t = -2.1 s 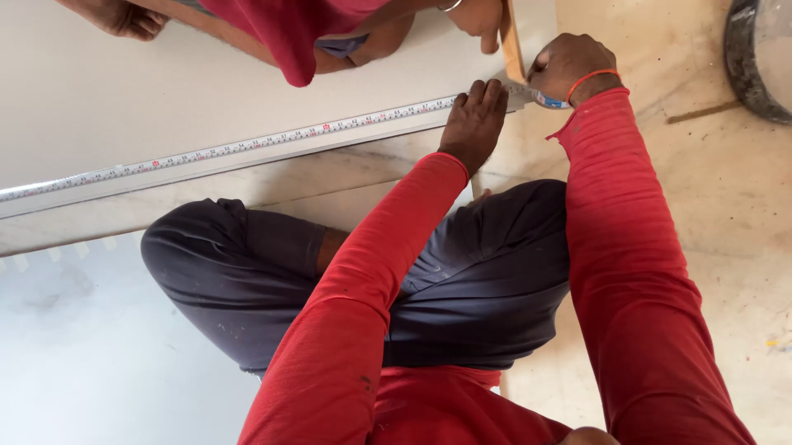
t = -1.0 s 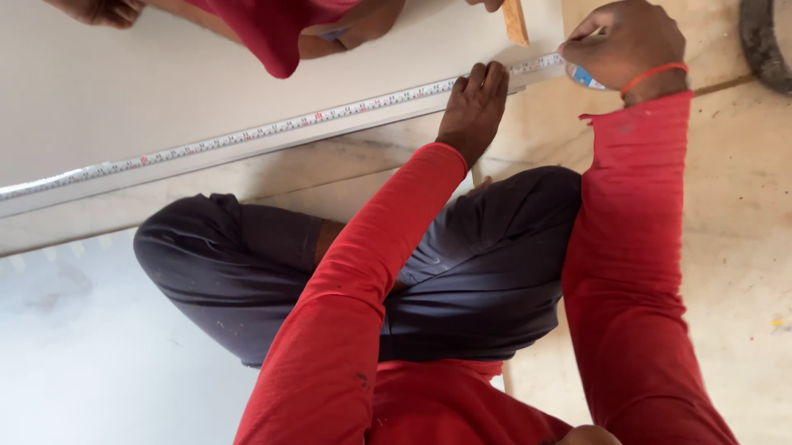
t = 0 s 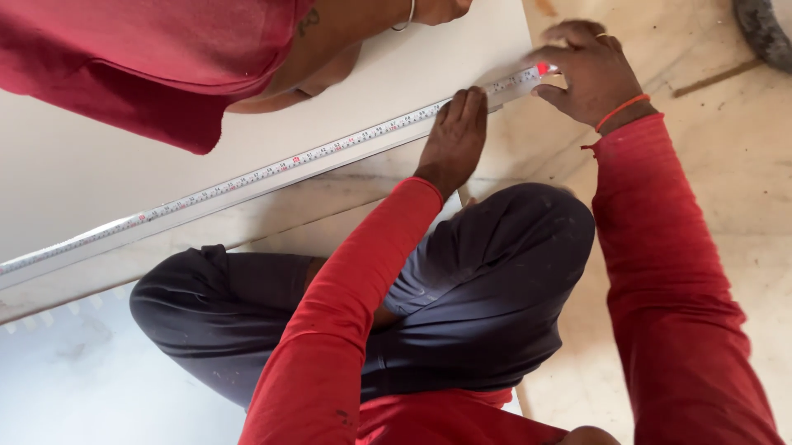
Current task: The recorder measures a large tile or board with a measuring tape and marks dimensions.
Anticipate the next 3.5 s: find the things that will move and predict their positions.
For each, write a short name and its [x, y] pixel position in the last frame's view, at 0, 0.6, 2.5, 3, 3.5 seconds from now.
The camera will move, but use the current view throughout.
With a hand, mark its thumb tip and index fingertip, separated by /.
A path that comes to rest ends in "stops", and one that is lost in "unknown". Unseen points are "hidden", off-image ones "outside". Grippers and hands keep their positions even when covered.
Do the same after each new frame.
white measuring tape with red lock: [552, 68] [530, 72] hidden hidden [307, 149]
right hand: [537, 92]/[531, 60] [521, 82]/[519, 70] unknown

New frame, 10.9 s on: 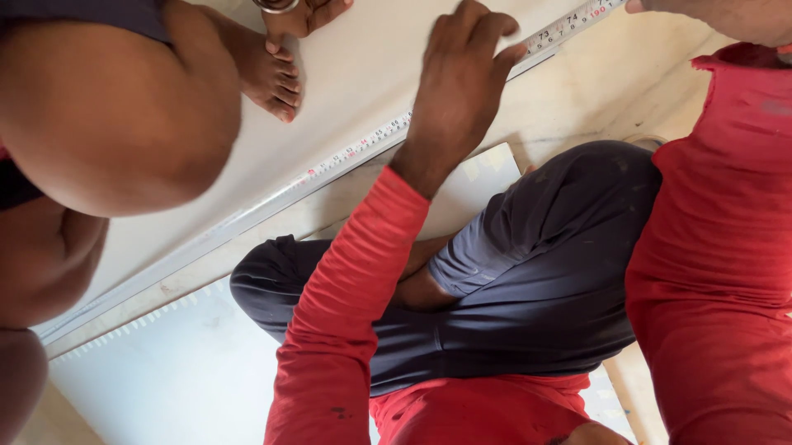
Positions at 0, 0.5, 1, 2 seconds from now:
white measuring tape with red lock: hidden [582, 7] outside outside
left hand: [520, 46]/[506, 28] [492, 68]/[488, 48] [484, 73]/[477, 69] [466, 98]/[457, 99]

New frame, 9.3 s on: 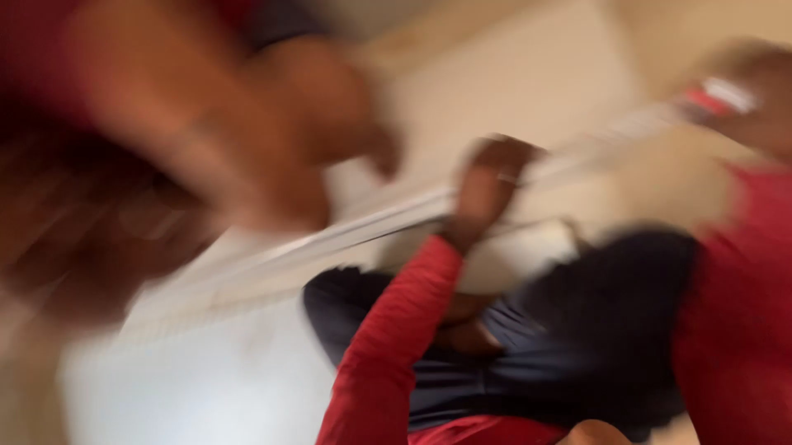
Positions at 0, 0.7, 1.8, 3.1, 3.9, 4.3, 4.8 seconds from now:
white measuring tape with red lock: [720, 96] [750, 134] [757, 138] [760, 136] [767, 140] stops
left hand: [552, 189]/[561, 181] [632, 154]/[642, 148] [646, 173]/[643, 170] [602, 187]/[610, 171] [587, 182]/[591, 179] [631, 259]/[623, 251] [559, 196]/[559, 186]

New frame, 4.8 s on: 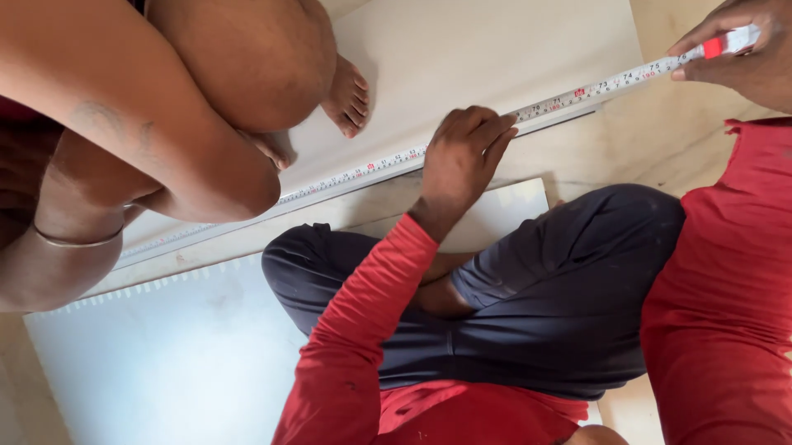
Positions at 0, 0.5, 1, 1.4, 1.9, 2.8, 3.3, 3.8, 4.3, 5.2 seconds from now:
white measuring tape with red lock: [731, 42] [720, 46] [726, 42] [726, 43] [730, 39] [730, 34] [729, 36] [721, 33] [714, 32] [686, 38]
left hand: [511, 130]/[510, 118] [511, 128]/[517, 118] [513, 136]/[512, 117] [497, 136]/[503, 123] [502, 134]/[508, 124] [477, 134]/[475, 126] [482, 130]/[484, 123] [486, 121]/[487, 118] [479, 116]/[479, 123] [475, 126]/[475, 125]
right hand: [675, 72]/[679, 59] [669, 78]/[674, 60] [673, 73]/[679, 61] [674, 74]/[679, 61] [678, 71]/[685, 56] [689, 61]/[688, 47] [699, 59]/[702, 49] [708, 56]/[712, 40] [672, 60]/[682, 39] [665, 65]/[672, 61]

